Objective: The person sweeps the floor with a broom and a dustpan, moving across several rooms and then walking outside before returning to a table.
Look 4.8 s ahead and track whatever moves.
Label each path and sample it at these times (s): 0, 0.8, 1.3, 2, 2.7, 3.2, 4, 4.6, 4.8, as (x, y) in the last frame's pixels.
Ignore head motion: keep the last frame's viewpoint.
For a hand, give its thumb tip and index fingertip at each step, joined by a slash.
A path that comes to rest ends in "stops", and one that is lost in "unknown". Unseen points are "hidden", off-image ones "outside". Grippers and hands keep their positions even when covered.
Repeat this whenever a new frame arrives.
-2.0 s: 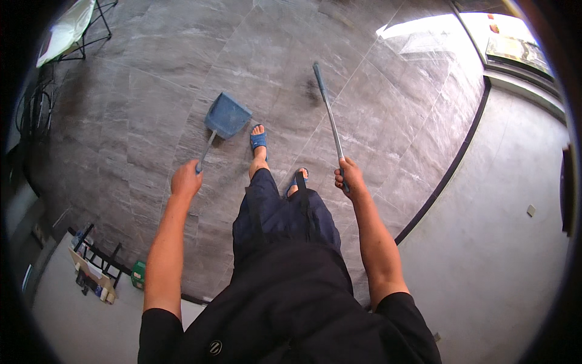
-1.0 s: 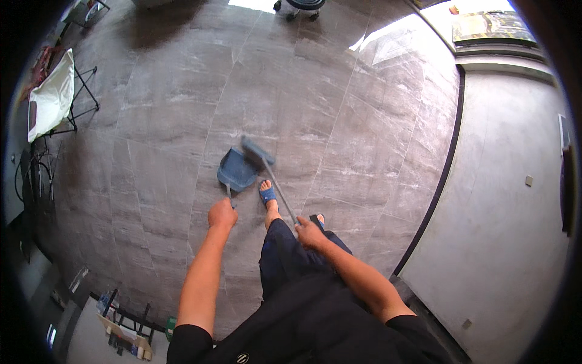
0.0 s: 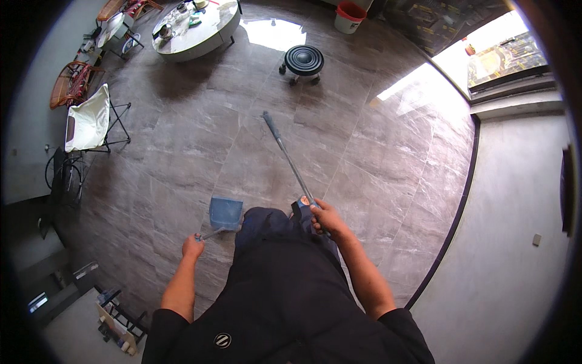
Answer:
blue long-handled dustpan: (225, 217) (227, 59) (248, 22) (252, 18) (255, 21) (256, 26) outside outside outside
blue broom with metal handle: (288, 159) (263, 37) (292, 7) (269, 11) (272, 13) outside (385, 35) (417, 53) (416, 46)
left hand: (202, 240)/(197, 234) (205, 77)/(200, 78) (232, 31)/(227, 33) (237, 22)/(234, 24) (235, 23)/(231, 25) (225, 28)/(222, 30) outside outside outside
right hand: (311, 208)/(313, 200) (283, 53)/(288, 59) (296, 17)/(303, 18) (294, 9)/(295, 12) (286, 15)/(287, 20) (288, 5)/(294, 10) (380, 40)/(379, 45) (413, 57)/(412, 61) (416, 52)/(415, 54)

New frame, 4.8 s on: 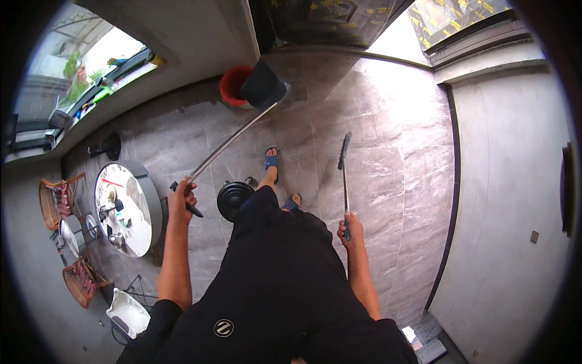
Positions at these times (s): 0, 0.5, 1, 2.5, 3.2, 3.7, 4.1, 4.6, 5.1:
blue long-handled dustpan: (264, 91) (238, 73) (241, 56) (248, 58) (242, 53) (251, 56) (242, 58) (222, 49) (306, 64)
blue broom with metal handle: (346, 184) (332, 141) (328, 115) (311, 68) (296, 73) (311, 76) (312, 83) (318, 108) (356, 102)
left hand: (185, 179)/(189, 179) (181, 165)/(185, 167) (183, 161)/(191, 158) (189, 163)/(197, 158) (180, 162)/(187, 159) (185, 168)/(188, 163) (182, 151)/(184, 148) (159, 132)/(164, 130) (247, 95)/(246, 94)
right hand: (346, 214)/(346, 213) (338, 176)/(338, 175) (333, 157)/(334, 156) (330, 134)/(337, 122) (329, 139)/(333, 127) (329, 148)/(333, 136) (332, 149)/(329, 147) (325, 161)/(329, 163) (356, 140)/(356, 140)

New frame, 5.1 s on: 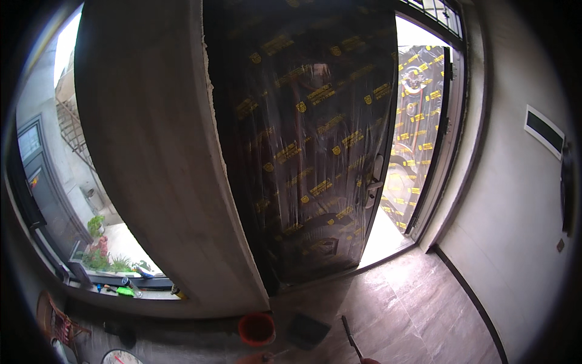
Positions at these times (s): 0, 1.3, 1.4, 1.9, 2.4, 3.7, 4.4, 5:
blue long-handled dustpan: (306, 332) (407, 281) (404, 276) (413, 246) (431, 226) (408, 180) (381, 171) (340, 178)
blue broom with metal handle: (351, 339) (423, 274) (423, 264) (426, 242) (439, 218) (415, 174) (391, 167) (343, 182)
left hand: (268, 359)/(267, 357) (407, 294)/(406, 290) (408, 287)/(407, 286) (419, 256)/(420, 254) (435, 234)/(433, 233) (412, 185)/(410, 183) (387, 177)/(386, 177) (346, 181)/(343, 182)
right hand: outside (423, 273)/(423, 270) (423, 265)/(423, 261) (430, 227)/(431, 221) (447, 203)/(445, 196) (419, 165)/(417, 160) (395, 156)/(392, 151) (360, 168)/(358, 170)

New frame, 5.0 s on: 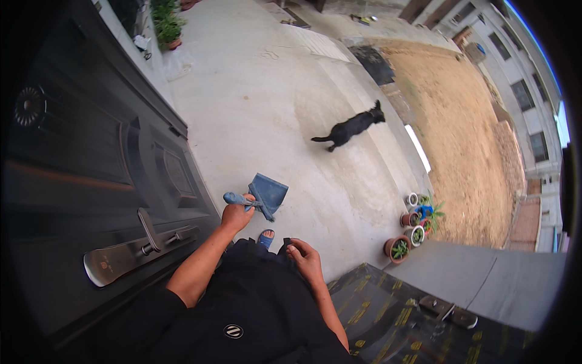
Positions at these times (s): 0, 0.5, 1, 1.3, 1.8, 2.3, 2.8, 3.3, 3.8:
blue long-handled dustpan: (266, 194) (238, 140) (208, 91) (193, 72) (189, 52) (183, 52) stops
blue broom with metal handle: (249, 202) (209, 151) (181, 98) (171, 73) (163, 55) (159, 52) stops
left hand: (253, 209)/(251, 201) (215, 159)/(211, 153) (187, 110)/(186, 105) (176, 84)/(175, 78) (159, 66)/(160, 61) (155, 62)/(156, 57) (153, 62)/(154, 58) stops
right hand: (292, 248)/(292, 241) (312, 158)/(309, 158) (284, 116)/(284, 120) (285, 98)/(287, 103) (260, 73)/(261, 77) (245, 47)/(245, 51) (231, 52)/(231, 56) stops

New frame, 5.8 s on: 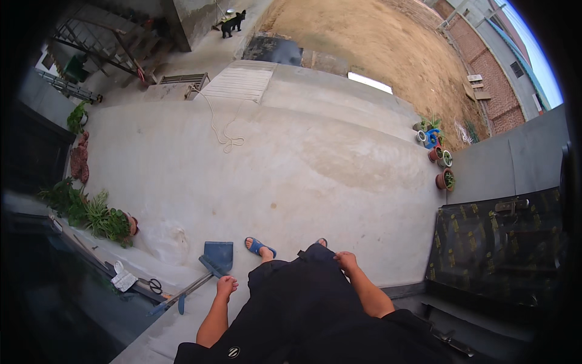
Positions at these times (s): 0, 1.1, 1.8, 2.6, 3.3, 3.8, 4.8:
left hand: (234, 276)/(235, 276) (384, 213)/(381, 213) (447, 227)/(444, 227) (453, 293)/(451, 293) (425, 357)/(423, 356) outside outside
right hand: (337, 253)/(336, 254) (389, 293)/(386, 293) (416, 303)/(414, 298) (409, 322)/(409, 320) (416, 328)/(416, 326) (388, 361)/(389, 360) outside

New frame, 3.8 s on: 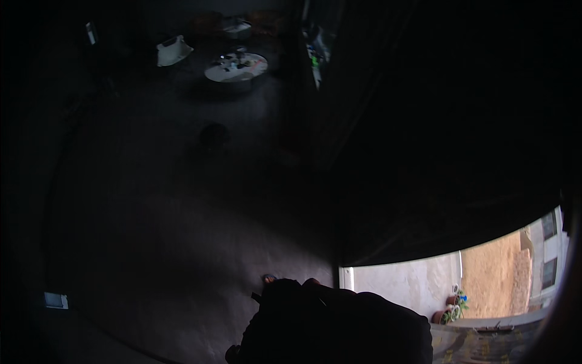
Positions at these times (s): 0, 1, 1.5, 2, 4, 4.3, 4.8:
left hand: (222, 326)/(221, 325) (110, 243)/(112, 244) (111, 195)/(113, 197) (103, 162)/(104, 164) (156, 59)/(156, 60) (160, 59)/(160, 60) (186, 44)/(186, 46)
right hand: (300, 286)/(301, 288) (199, 225)/(202, 226) (167, 151)/(167, 154) (151, 133)/(153, 136) (177, 71)/(178, 73) (191, 58)/(191, 60) (193, 59)/(193, 59)

